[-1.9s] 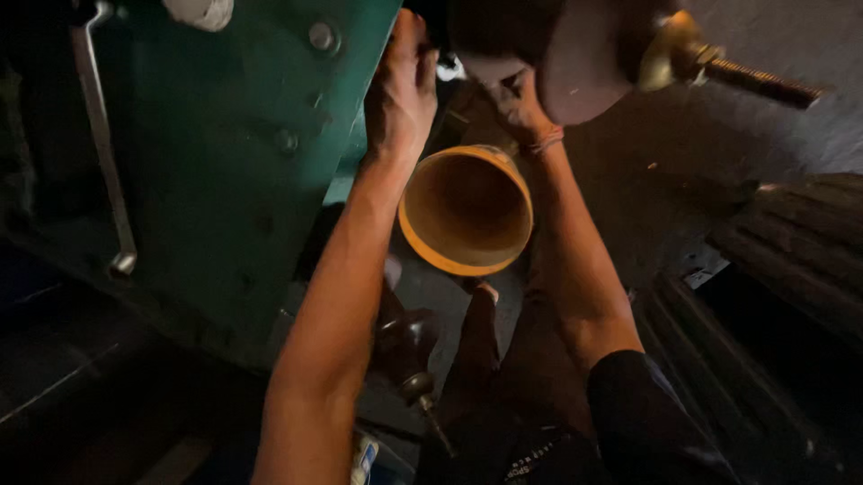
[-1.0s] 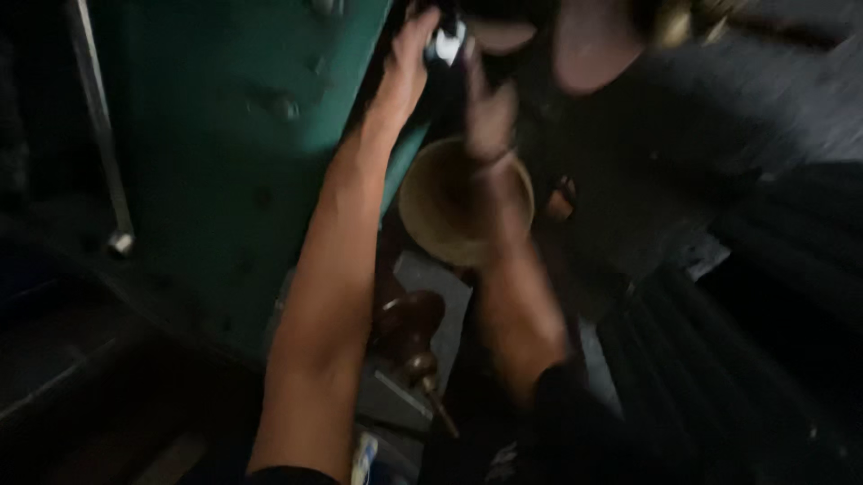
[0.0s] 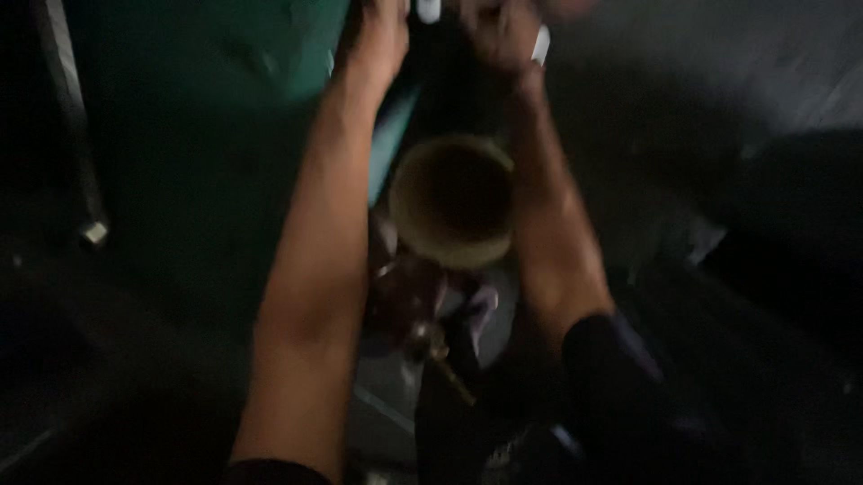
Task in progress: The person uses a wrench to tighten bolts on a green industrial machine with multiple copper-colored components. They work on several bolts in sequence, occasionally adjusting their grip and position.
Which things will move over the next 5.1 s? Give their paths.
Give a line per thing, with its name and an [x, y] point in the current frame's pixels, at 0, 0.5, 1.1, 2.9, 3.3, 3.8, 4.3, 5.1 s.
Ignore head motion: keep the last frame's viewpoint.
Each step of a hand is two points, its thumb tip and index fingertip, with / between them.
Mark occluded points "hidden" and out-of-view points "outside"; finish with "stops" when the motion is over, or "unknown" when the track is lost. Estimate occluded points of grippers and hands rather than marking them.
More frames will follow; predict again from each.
silver open-end wrench: [492, 22] [530, 53] [495, 15] [389, 40] [466, 84] [464, 109] [494, 62] [497, 20]
left hand: [406, 13]/[411, 5] [397, 129]/[403, 109] [423, 240]/[422, 222] [406, 187]/[392, 176] [417, 178]/[404, 168] [447, 210]/[435, 198] [459, 187]/[447, 178] [501, 215]/[489, 206]
right hand: [436, 9]/[461, 24] [475, 51]/[509, 67] [467, 54]/[464, 66] [366, 70]/[366, 87] [453, 71]/[431, 78] [462, 111]/[466, 111] [463, 66]/[466, 76] [466, 58]/[481, 58]

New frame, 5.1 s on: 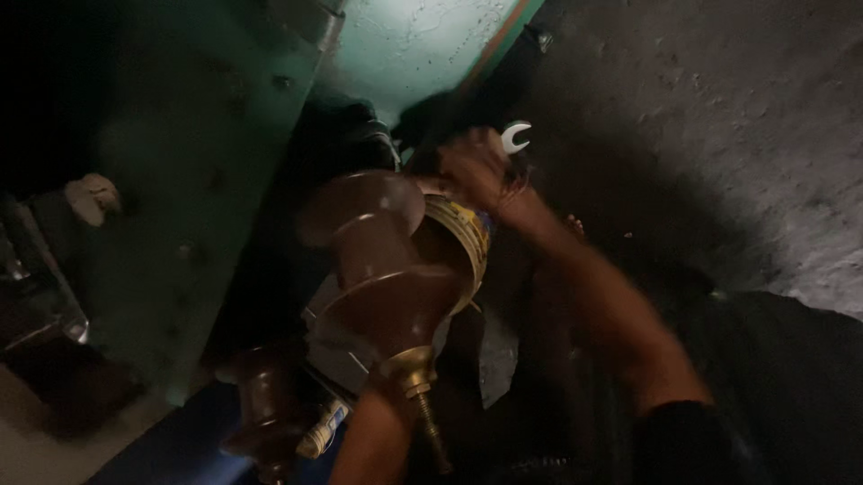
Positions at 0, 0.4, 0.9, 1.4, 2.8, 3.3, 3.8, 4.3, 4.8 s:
silver open-end wrench: [469, 152] [485, 188] [526, 142] [488, 86] [486, 72] [501, 84] [532, 77] outside [475, 30]
left hand: [402, 353]/[402, 334] [445, 254]/[448, 239] [394, 253]/[394, 235] [382, 176]/[377, 134] [399, 143]/[395, 148] [392, 147]/[393, 149] [382, 163]/[385, 143] [428, 137]/[433, 133] [423, 123]/[404, 95]
right hand: [425, 189]/[448, 180] [442, 189]/[458, 189] [488, 123]/[507, 129] [431, 118]/[477, 124] [448, 103]/[491, 101] [458, 104]/[499, 107] [478, 111]/[508, 104] [677, 37]/[725, 2] [463, 89]/[523, 33]

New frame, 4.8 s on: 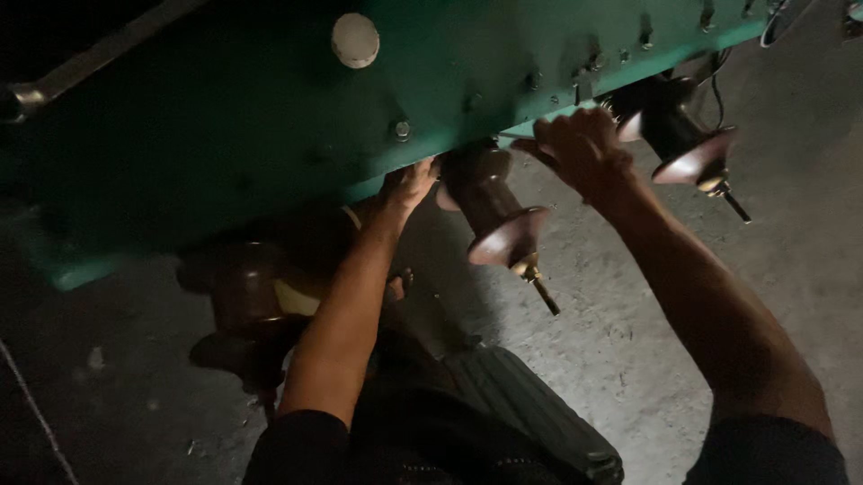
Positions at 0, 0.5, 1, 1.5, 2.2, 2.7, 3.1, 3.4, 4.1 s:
silver open-end wrench: [546, 136] [543, 139] [541, 145] [520, 148] [550, 126] [540, 137] [537, 133] [534, 135] [539, 124]
left hand: [432, 151]/[434, 127] [435, 148]/[438, 126] [421, 144]/[429, 125] [424, 148]/[423, 134] [403, 144]/[395, 127] [407, 150]/[398, 137] [389, 142]/[381, 131] [384, 137]/[377, 128] [382, 131]/[388, 110]
right hand: [522, 154]/[563, 151] [511, 147]/[552, 145] [514, 138]/[534, 134] [494, 141]/[515, 149] [593, 166]/[538, 118] [502, 144]/[551, 148] [496, 147]/[539, 144] [500, 145]/[517, 147] [506, 132]/[542, 136]

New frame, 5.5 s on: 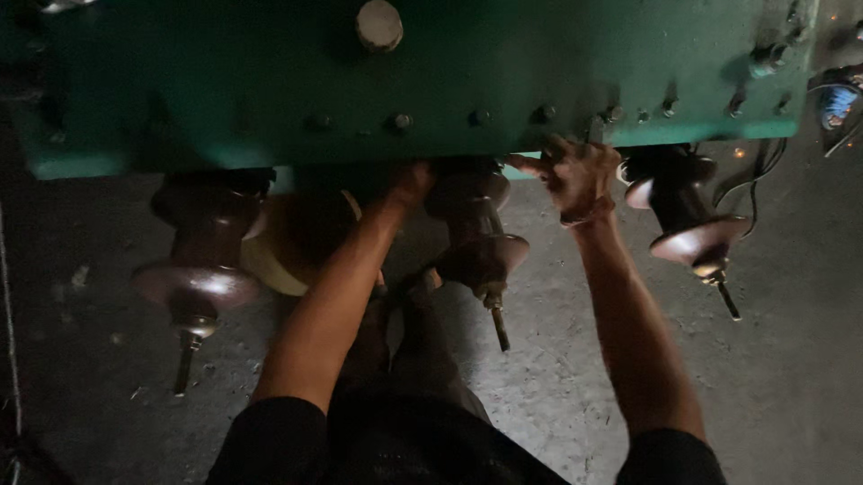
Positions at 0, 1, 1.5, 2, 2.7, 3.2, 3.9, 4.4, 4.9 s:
silver open-end wrench: [556, 163] [521, 193] [555, 167] [558, 167] [569, 245] [519, 282] [548, 224] [547, 218] [533, 196]
left hand: [422, 146]/[421, 124] [427, 163]/[426, 146] [444, 150]/[440, 134] [439, 152]/[433, 139] [450, 197]/[457, 181] [560, 179]/[605, 166] [555, 172]/[582, 158] [550, 171]/[577, 160] [552, 169]/[573, 162]
right hand: [511, 156]/[546, 162] [505, 178]/[519, 198] [518, 168]/[554, 181] [508, 158]/[556, 170] [553, 250]/[573, 270] [510, 269]/[508, 260] [559, 210]/[540, 222] [553, 201]/[544, 213] [547, 190]/[528, 194]

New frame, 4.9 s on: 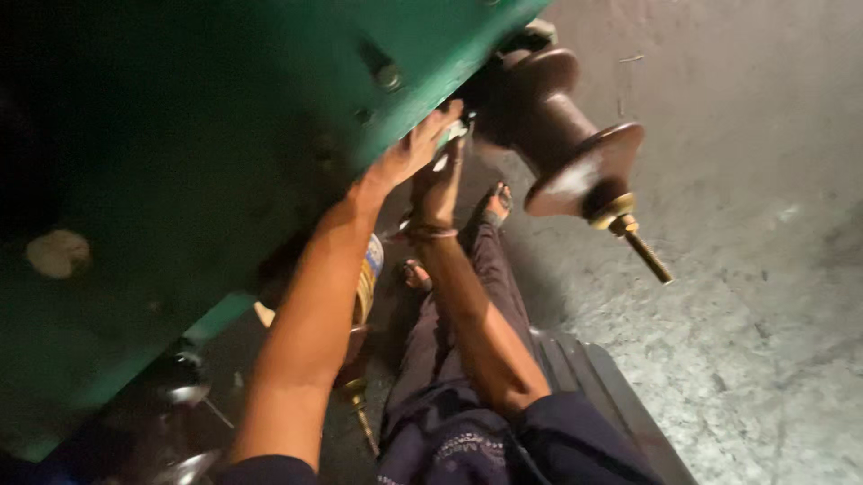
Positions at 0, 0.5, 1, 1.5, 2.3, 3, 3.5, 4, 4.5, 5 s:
silver open-end wrench: [445, 159] [475, 167] [460, 153] [481, 159] [503, 166] [496, 162] [502, 179] [509, 183] [536, 153] [536, 154]
left hand: [437, 123]/[448, 104] [436, 127]/[449, 107] [429, 112]/[451, 86] [428, 133]/[446, 112] [387, 208]/[375, 198] [444, 263]/[437, 264] [456, 235]/[451, 236] [443, 230]/[439, 232] [446, 214]/[443, 216] [448, 210]/[446, 213]
right hand: [455, 141]/[439, 161] [468, 143]/[460, 162] [456, 140]/[483, 108] [480, 151]/[480, 147] [469, 167]/[490, 172] [467, 177]/[488, 174] [467, 189]/[478, 182] [478, 182]/[479, 166] [498, 169]/[523, 162] [510, 163]/[519, 155]

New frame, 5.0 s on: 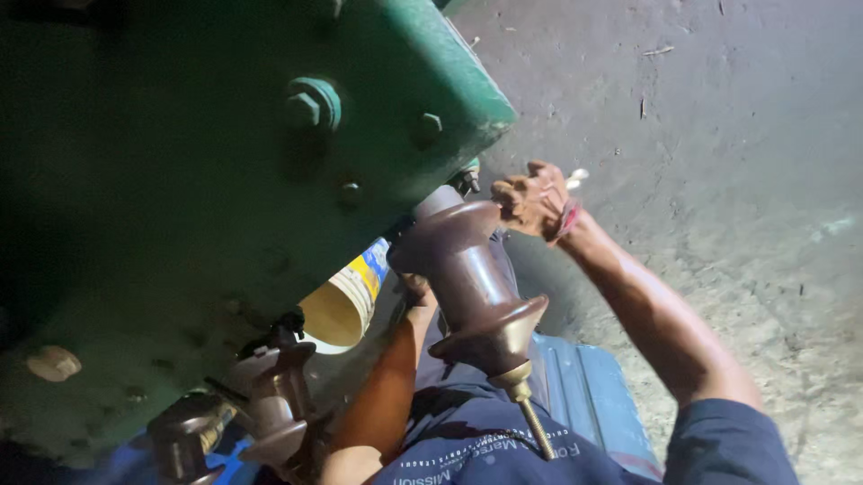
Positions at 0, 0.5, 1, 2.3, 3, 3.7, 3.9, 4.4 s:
silver open-end wrench: [526, 197] [517, 197] [514, 217] [569, 157] [564, 127] [548, 148] [524, 185] [552, 144]
left hand: [437, 248]/[437, 247] [434, 247]/[435, 246] [439, 238]/[440, 237] [431, 283]/[427, 269] [481, 198]/[460, 155] [489, 213]/[465, 157] [493, 210]/[469, 155] [493, 211]/[473, 166]
right hand: [498, 206]/[508, 197] [491, 209]/[504, 202] [475, 228]/[485, 216] [528, 160]/[557, 174] [506, 172]/[557, 146] [483, 180]/[527, 166] [487, 180]/[504, 180] [487, 174]/[538, 168]

